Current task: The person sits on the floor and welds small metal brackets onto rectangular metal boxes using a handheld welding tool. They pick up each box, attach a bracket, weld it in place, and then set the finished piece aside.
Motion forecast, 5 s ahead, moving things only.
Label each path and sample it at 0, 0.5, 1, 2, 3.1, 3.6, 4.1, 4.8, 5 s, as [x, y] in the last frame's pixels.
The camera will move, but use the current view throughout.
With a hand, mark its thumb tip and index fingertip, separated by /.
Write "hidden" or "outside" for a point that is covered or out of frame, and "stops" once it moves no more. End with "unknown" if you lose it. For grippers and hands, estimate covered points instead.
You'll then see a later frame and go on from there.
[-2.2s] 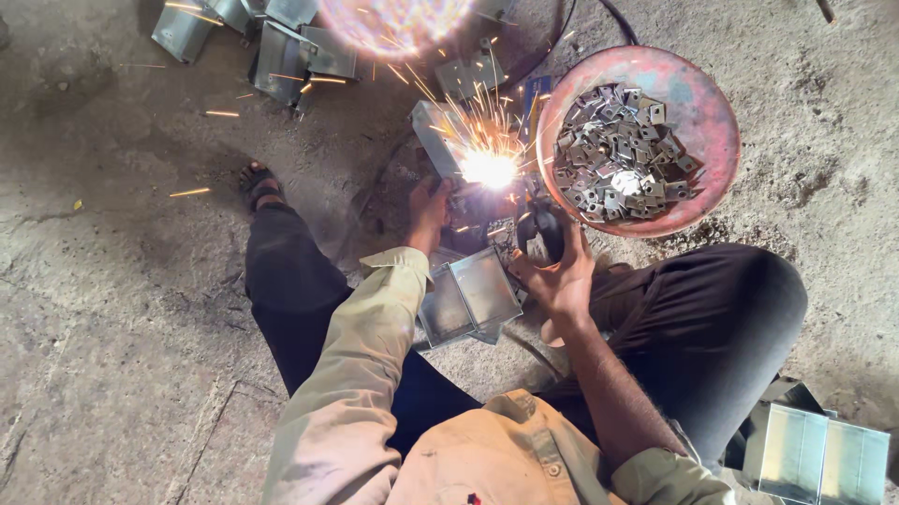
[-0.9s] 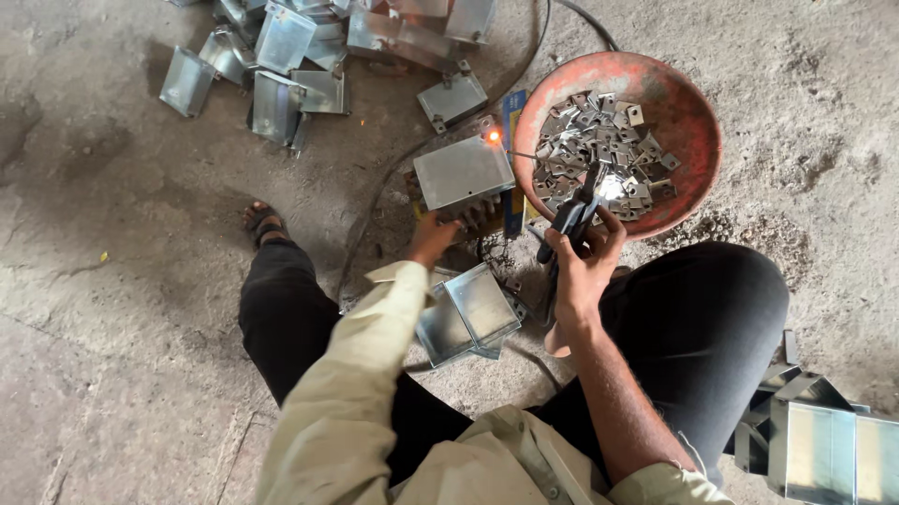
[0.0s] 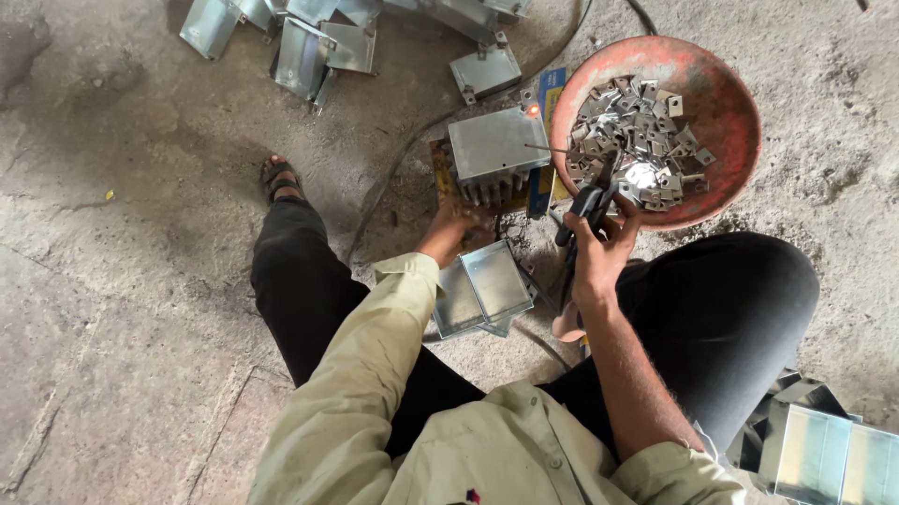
black welding electrode holder: [589, 206] [576, 211] [542, 222] [523, 220] [520, 220] [520, 219] [585, 200] [611, 206] [622, 204]
rectangular metal box: [499, 144] [499, 144] [499, 144] [499, 144] [499, 144] [499, 144] [499, 144] [499, 146] [491, 163]
small metal bracket: [470, 222] [474, 194] [461, 181] [466, 181] hidden hidden [468, 179] [468, 195] [488, 216]
left hand: [479, 219]/[476, 195] [466, 199]/[468, 192] [461, 188]/[461, 196] [462, 186]/[460, 194] [463, 189]/[463, 193] [460, 188]/[464, 186] [464, 185]/[462, 189] [455, 130]/[439, 123] [441, 149]/[444, 153]
right hand: [572, 219]/[613, 197] [561, 224]/[601, 199] [523, 244]/[571, 212] [492, 250]/[532, 214] [492, 246]/[529, 208] [491, 247]/[530, 206] [571, 213]/[598, 194] [599, 217]/[599, 215] [609, 214]/[611, 215]

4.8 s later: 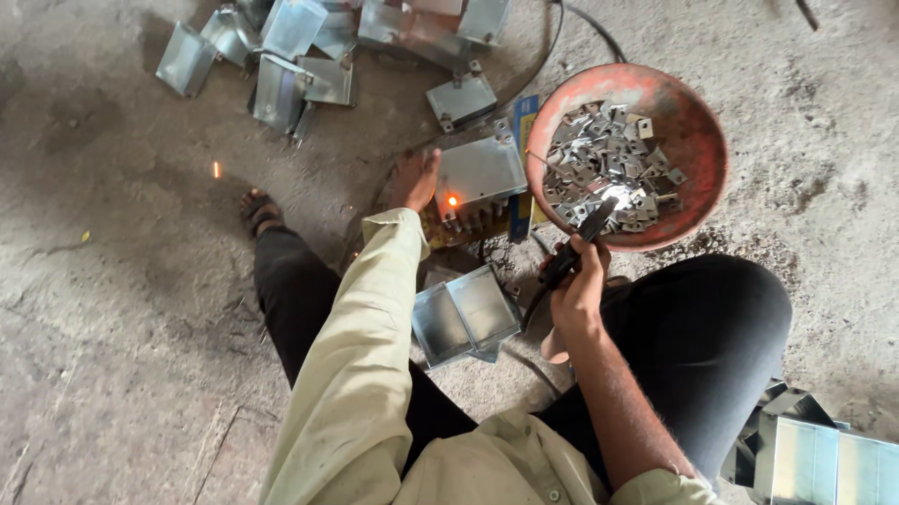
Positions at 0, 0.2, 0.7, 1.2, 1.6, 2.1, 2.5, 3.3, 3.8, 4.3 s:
black welding electrode holder: [589, 229] [598, 227] [596, 222] [528, 229] [516, 235] [518, 234] [519, 230] [600, 228] [584, 218] [588, 227]
rectangular metal box: [479, 173] [472, 189] [473, 169] [446, 172] [447, 173] [442, 171] [443, 171] [457, 183] [443, 192] [447, 196]
small metal bracket: [451, 220] [470, 240] [514, 210] hidden hidden hidden hidden hidden hidden hidden
left hand: [436, 158]/[421, 151] [423, 175]/[426, 179] [439, 198]/[445, 193] [437, 205]/[440, 200] [439, 204]/[442, 201] [437, 205]/[440, 199] [437, 204]/[443, 203] [464, 215]/[464, 211] [457, 217]/[459, 213] [452, 226]/[456, 225]
right hand: [578, 240]/[578, 238] [587, 236]/[589, 237] [567, 243]/[615, 219] [519, 268]/[545, 223] [506, 269]/[531, 220] [506, 267]/[531, 221] [505, 269]/[528, 223] [571, 245]/[611, 225] [569, 237]/[603, 217] [574, 243]/[604, 225]

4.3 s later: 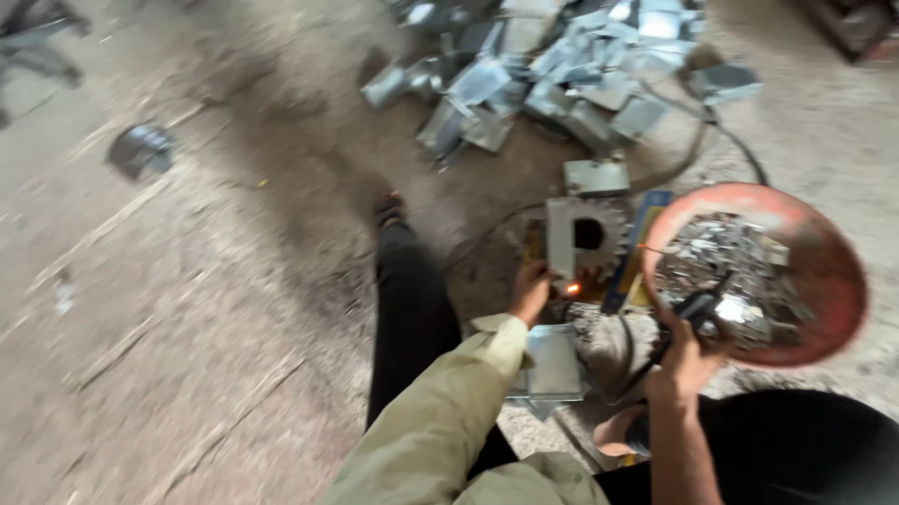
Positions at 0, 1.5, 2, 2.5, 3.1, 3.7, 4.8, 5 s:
black welding electrode holder: [695, 309] [694, 312] [723, 324] [727, 320] [738, 325] stops
rectangular metal box: [555, 362] [555, 362] [558, 327] [577, 231] [592, 228] stops
left hand: [555, 270]/[559, 272] [556, 408]/[556, 399] [545, 307]/[556, 289] [538, 226]/[539, 224] [608, 256]/[612, 250] [656, 293]/[657, 284] [643, 282]/[641, 285] [647, 281]/[646, 279]
right hand: [676, 318]/[713, 313] [679, 324]/[713, 322] [709, 330]/[743, 337] [708, 325]/[737, 332] [719, 329]/[748, 340] [720, 331]/[749, 340] [725, 334]/[751, 339] [729, 331]/[754, 339]

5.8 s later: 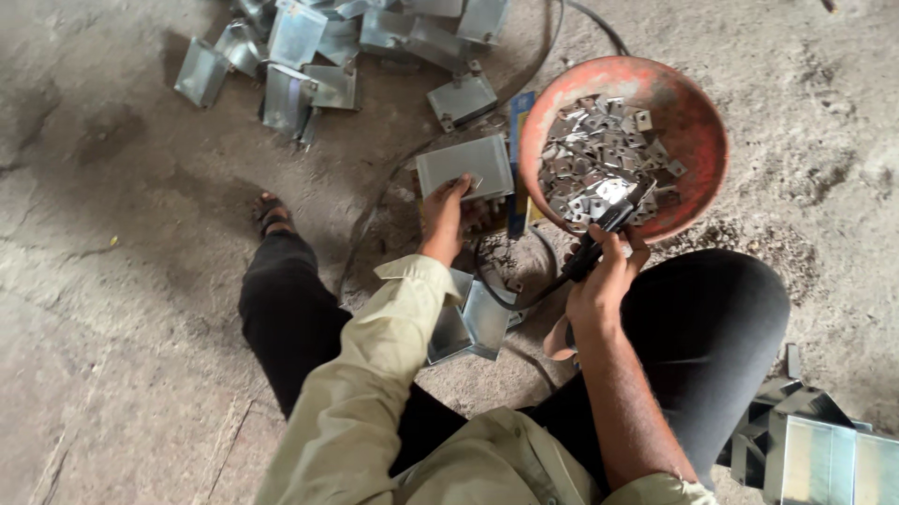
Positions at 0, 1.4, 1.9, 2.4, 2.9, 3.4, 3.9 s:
black welding electrode holder: [612, 219] [625, 213] [598, 232] [501, 246] [475, 247] [476, 249] [466, 246]
small metal bracket: hidden hidden [459, 229] [437, 215] [434, 206] [437, 210] hidden
left hand: [466, 181]/[469, 184] [550, 196]/[543, 192] [460, 227]/[454, 230] [432, 218]/[434, 225] stops
right hand: [602, 232]/[626, 228] [609, 229]/[637, 220] [582, 249]/[614, 234] [471, 270]/[507, 242] [449, 277]/[487, 233] [453, 273]/[488, 232] [446, 274]/[472, 229]

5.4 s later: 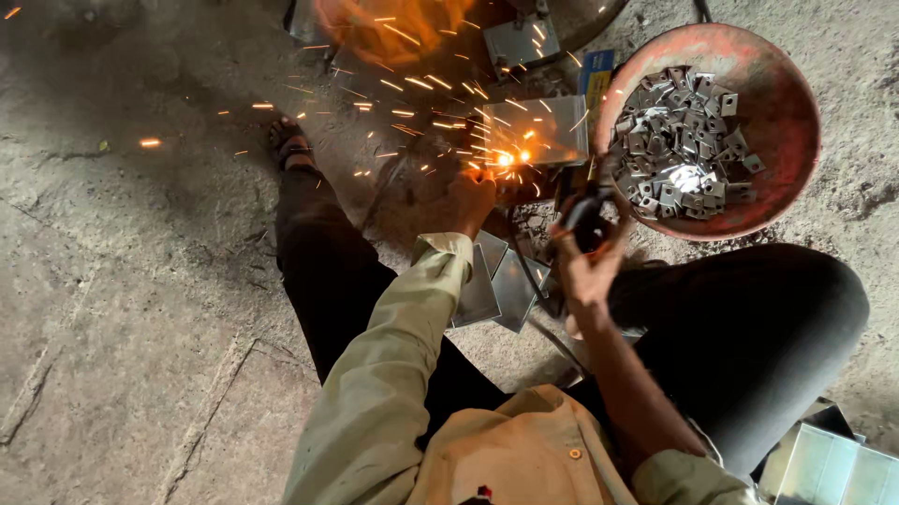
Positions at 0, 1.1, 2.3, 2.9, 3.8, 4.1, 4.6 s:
black welding electrode holder: [587, 217] [673, 201] [587, 211] [590, 208] [735, 201] [752, 203] [765, 208]
rectangular metal box: [535, 132] [520, 162] [498, 133] [502, 135] [516, 132] [532, 126] [537, 127]
small metal bracket: hidden [531, 216] hidden hidden hidden [574, 84] [577, 85]
left hand: [491, 172]/[491, 176] [470, 160]/[484, 159] [487, 168]/[486, 160] [485, 165]/[488, 155] [506, 169]/[505, 166] [544, 161]/[546, 164] [623, 180]/[616, 167]
right hand: [564, 230]/[606, 197] [650, 209]/[695, 199] [566, 236]/[608, 185] [568, 235]/[607, 186] [708, 210]/[774, 191] [727, 213]/[783, 199] [745, 214]/[792, 204]

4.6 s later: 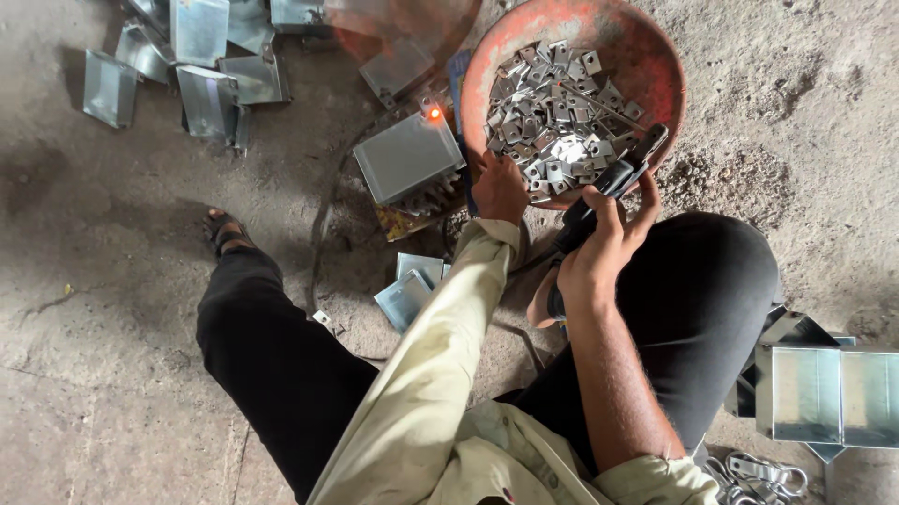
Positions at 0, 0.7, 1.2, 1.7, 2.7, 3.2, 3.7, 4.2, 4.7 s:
black welding electrode holder: [612, 181] [537, 202] [432, 247] [422, 254] [428, 249] [419, 251] [520, 213] [525, 209] [528, 210]
rectangular metal box: [409, 156] [409, 156] [409, 156] [409, 156] [409, 156] [409, 156] [409, 156] [413, 167] [437, 214]
small metal bracket: [430, 102] [430, 102] [430, 102] [430, 102] [430, 102] [430, 102] [430, 102] [418, 117] hidden
small metal bracket: hidden [398, 207] [392, 206] [394, 207] hidden hidden [408, 203] [418, 227] hidden
left hand: [519, 177]/[508, 167] [400, 211]/[406, 219] [389, 211]/[393, 219] [389, 212]/[391, 214] [396, 214]/[400, 212] [399, 210]/[403, 211] [390, 202]/[392, 205] [347, 164]/[348, 160] [400, 208]/[380, 190]
right hand: [593, 194]/[640, 168] [512, 221]/[552, 189] [407, 277]/[445, 222] [403, 286]/[428, 230] [409, 278]/[430, 229] [410, 279]/[422, 225] [494, 230]/[547, 192] [502, 223]/[559, 191] [504, 223]/[556, 195]

